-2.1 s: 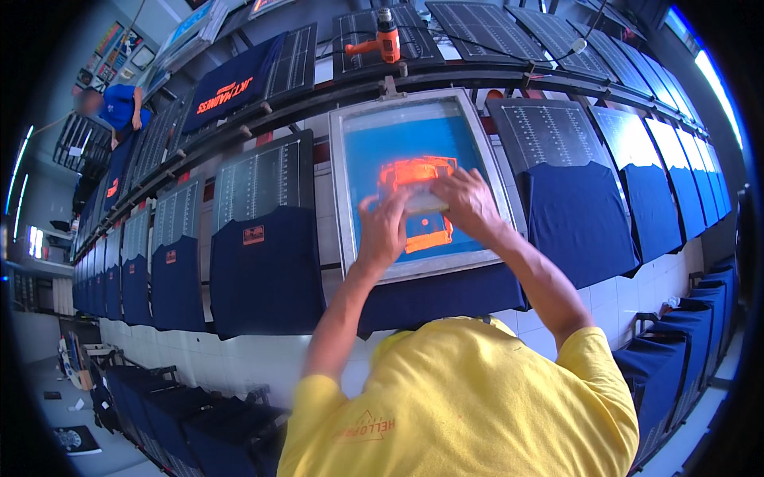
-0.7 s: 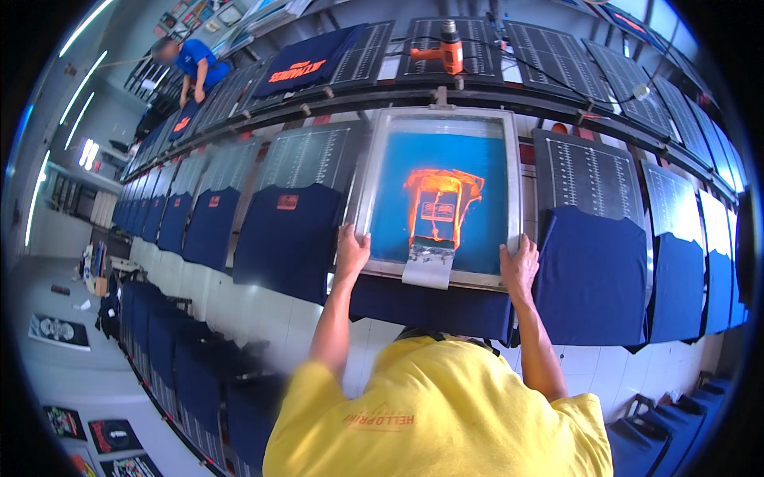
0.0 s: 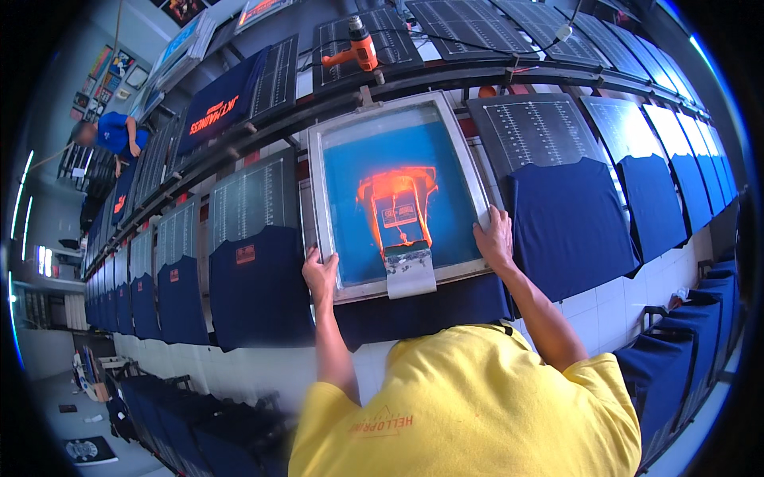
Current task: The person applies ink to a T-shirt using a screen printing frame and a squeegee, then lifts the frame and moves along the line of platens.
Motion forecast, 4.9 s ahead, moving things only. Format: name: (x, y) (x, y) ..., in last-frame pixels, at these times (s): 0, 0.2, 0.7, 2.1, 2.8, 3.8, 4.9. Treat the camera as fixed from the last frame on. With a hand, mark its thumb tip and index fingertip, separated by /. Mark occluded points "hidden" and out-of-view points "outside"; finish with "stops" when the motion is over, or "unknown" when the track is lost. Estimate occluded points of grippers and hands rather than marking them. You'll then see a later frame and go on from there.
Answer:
aluminium screen printing frame with blue mesh: (394, 192) (393, 192) (466, 185) (551, 162) (548, 163) (560, 164) (565, 163)
metal-handled squeegee: (409, 272) (409, 271) (477, 271) (559, 235) (554, 237) (563, 182) (574, 211)
left hand: (333, 255)/(320, 250) (330, 253)/(315, 247) (391, 255)/(375, 246) (500, 218)/(487, 211) (495, 217)/(482, 210) (563, 245)/(572, 254) (566, 250)/(573, 262)
right hand: (475, 226)/(491, 206) (477, 225)/(491, 205) (547, 217)/(556, 196) (603, 195)/(608, 180) (598, 193)/(605, 179) (585, 191)/(582, 177) (591, 222)/(590, 206)

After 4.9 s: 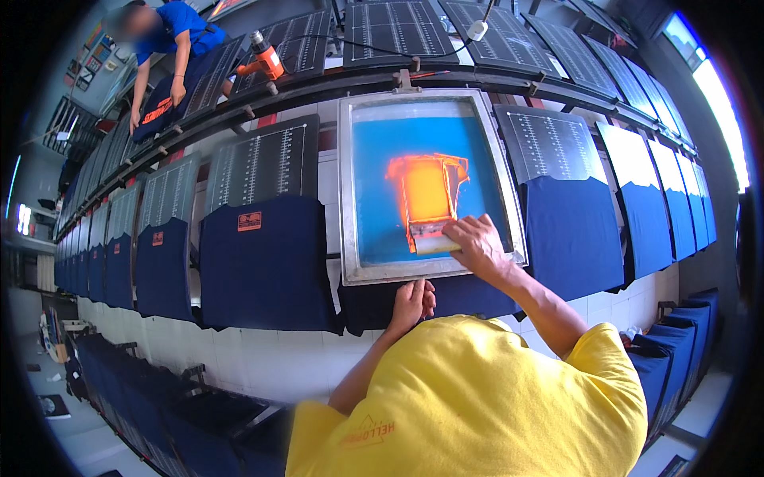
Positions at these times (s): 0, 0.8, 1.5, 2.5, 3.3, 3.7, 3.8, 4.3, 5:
metal-handled squeegee: (437, 237) (434, 212) (436, 257) (436, 257) (435, 241) (432, 237) (427, 215) (431, 243) (424, 169)
left hand: (421, 277)/(431, 292) (420, 277)/(426, 287) (419, 291)/(425, 294) (351, 239)/(334, 231) (420, 261)/(426, 242) (415, 258)/(422, 240) (410, 231)/(419, 214) (413, 256)/(423, 237) (410, 169)/(416, 161)
right hand: (454, 252)/(449, 234) (452, 226)/(446, 209) (466, 257)/(471, 234) (499, 224)/(511, 212) (457, 261)/(446, 244) (449, 249)/(443, 237) (445, 224)/(439, 216) (451, 251)/(444, 237) (444, 173)/(439, 165)

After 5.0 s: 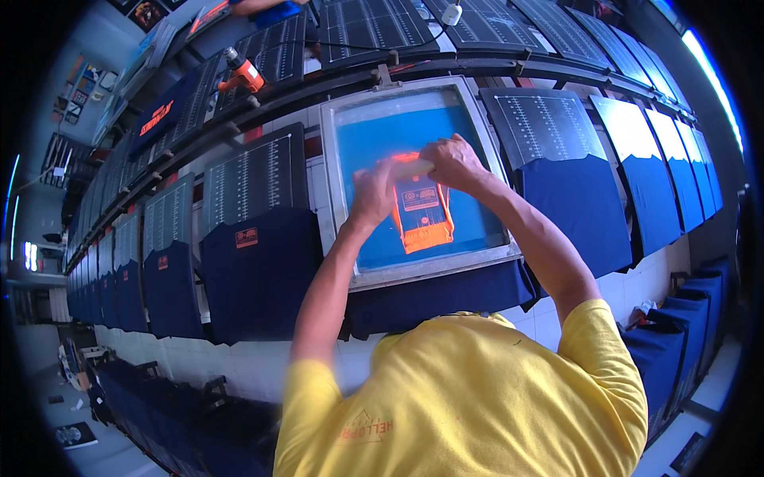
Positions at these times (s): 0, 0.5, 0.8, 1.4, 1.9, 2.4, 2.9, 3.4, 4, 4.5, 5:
aluminium screen printing frame with blue mesh: (415, 179) (415, 179) (415, 179) (411, 179) (410, 181) (440, 177) (554, 176) (557, 161) stops
metal-handled squeegee: (411, 168) (421, 236) (423, 255) (420, 257) (418, 260) (452, 264) (565, 248) (567, 225) (560, 224) stops
left hand: (394, 171)/(399, 162) (402, 252)/(410, 232) (406, 279)/(412, 261) (343, 249)/(317, 238) (343, 243)/(324, 231) (361, 249)/(344, 235) (506, 233)/(488, 219) (513, 210)/(499, 198) (502, 208)/(491, 196) (504, 209)/(491, 197) (506, 201)/(487, 188)
right hand: (431, 169)/(425, 162) (442, 239)/(437, 232) (435, 279)/(431, 253) (487, 216)/(501, 193) (487, 209)/(503, 191) (524, 206)/(532, 187) (606, 205)/(611, 189) (602, 188)/(607, 175) (598, 186)/(603, 174) (597, 187)/(603, 174) (601, 178)/(608, 166)

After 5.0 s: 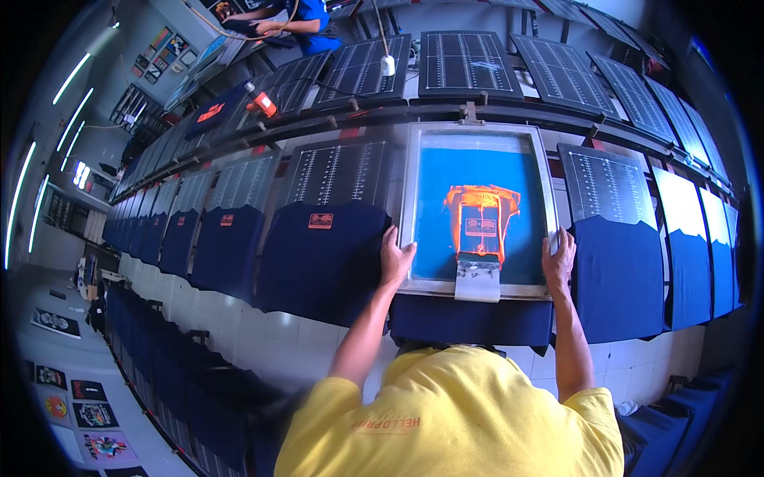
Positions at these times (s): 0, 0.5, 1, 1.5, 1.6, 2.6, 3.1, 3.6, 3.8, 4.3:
metal-handled squeegee: (477, 278) (479, 278) (482, 264) (486, 190) (484, 187) (480, 245) (478, 240) (474, 279) stops
left hand: (413, 242)/(397, 227) (425, 283)/(428, 279) (464, 293)/(476, 302) (463, 296)/(469, 310) (463, 297)/(469, 310) (461, 298)/(466, 311) (460, 297)/(465, 306) (458, 305)/(466, 304) (449, 306)/(457, 307) (407, 254)/(391, 245)
right hand: (548, 240)/(562, 227) (495, 302)/(491, 275) (493, 274)/(490, 258) (499, 201)/(494, 189) (496, 197)/(492, 184) (495, 258)/(489, 243) (494, 254)/(490, 238) (480, 305)/(482, 278) (497, 287)/(505, 263) (538, 256)/(550, 253)

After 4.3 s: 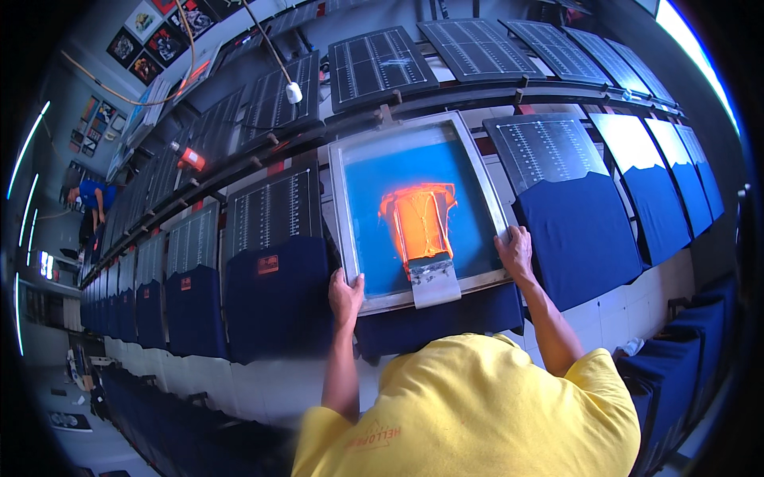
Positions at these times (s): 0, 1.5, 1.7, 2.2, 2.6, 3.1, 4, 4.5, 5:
metal-handled squeegee: (434, 283) (433, 275) (424, 232) (431, 276) (420, 226) (414, 204) (431, 275) (430, 279) (429, 287)
left hand: (360, 274)/(342, 269) (421, 293)/(424, 275) (411, 247)/(414, 231) (415, 288)/(419, 271) (407, 235)/(410, 221) (398, 212)/(402, 201) (408, 293)/(404, 277) (362, 275)/(340, 269) (357, 273)/(342, 270)
right hand: (495, 238)/(507, 231) (452, 283)/(440, 269) (441, 240)/(432, 229) (449, 282)/(438, 266) (439, 229)/(430, 222) (434, 208)/(426, 200) (456, 283)/(455, 257) (500, 243)/(510, 229) (494, 240)/(507, 228)

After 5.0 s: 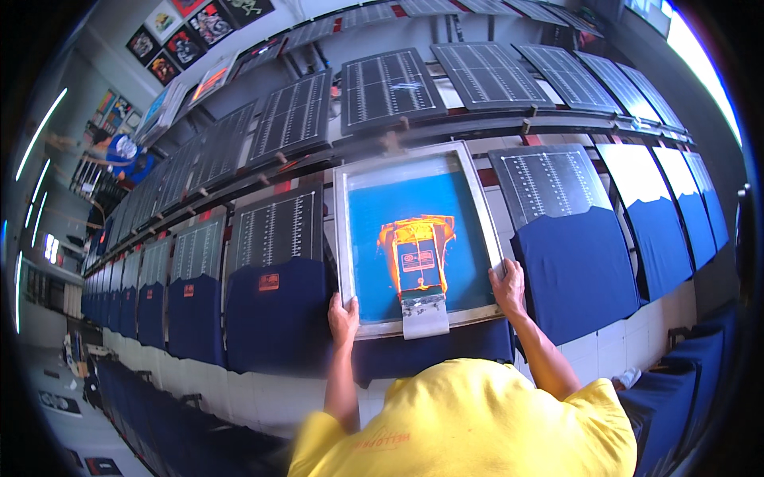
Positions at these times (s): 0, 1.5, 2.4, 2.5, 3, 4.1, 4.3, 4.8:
aluminium screen printing frame with blue mesh: (417, 237) (540, 223) (546, 214) (545, 215) (543, 215) (548, 215) stops
metal-handled squeegee: (424, 315) (557, 299) (566, 279) (566, 280) (566, 281) (573, 277) (575, 275) (571, 257)
left hand: (354, 297)/(340, 293) (492, 287)/(481, 281) (510, 269)/(499, 268) (510, 268)/(498, 268) (505, 270)/(496, 271) (517, 266)/(498, 259) (543, 289)/(539, 283) (559, 290)/(568, 296)
right hand: (491, 272)/(505, 260) (600, 255)/(607, 239) (600, 243)/(606, 228) (599, 243)/(605, 229) (600, 241)/(605, 229) (599, 248)/(602, 230) (593, 289)/(587, 268) (585, 264)/(582, 249)

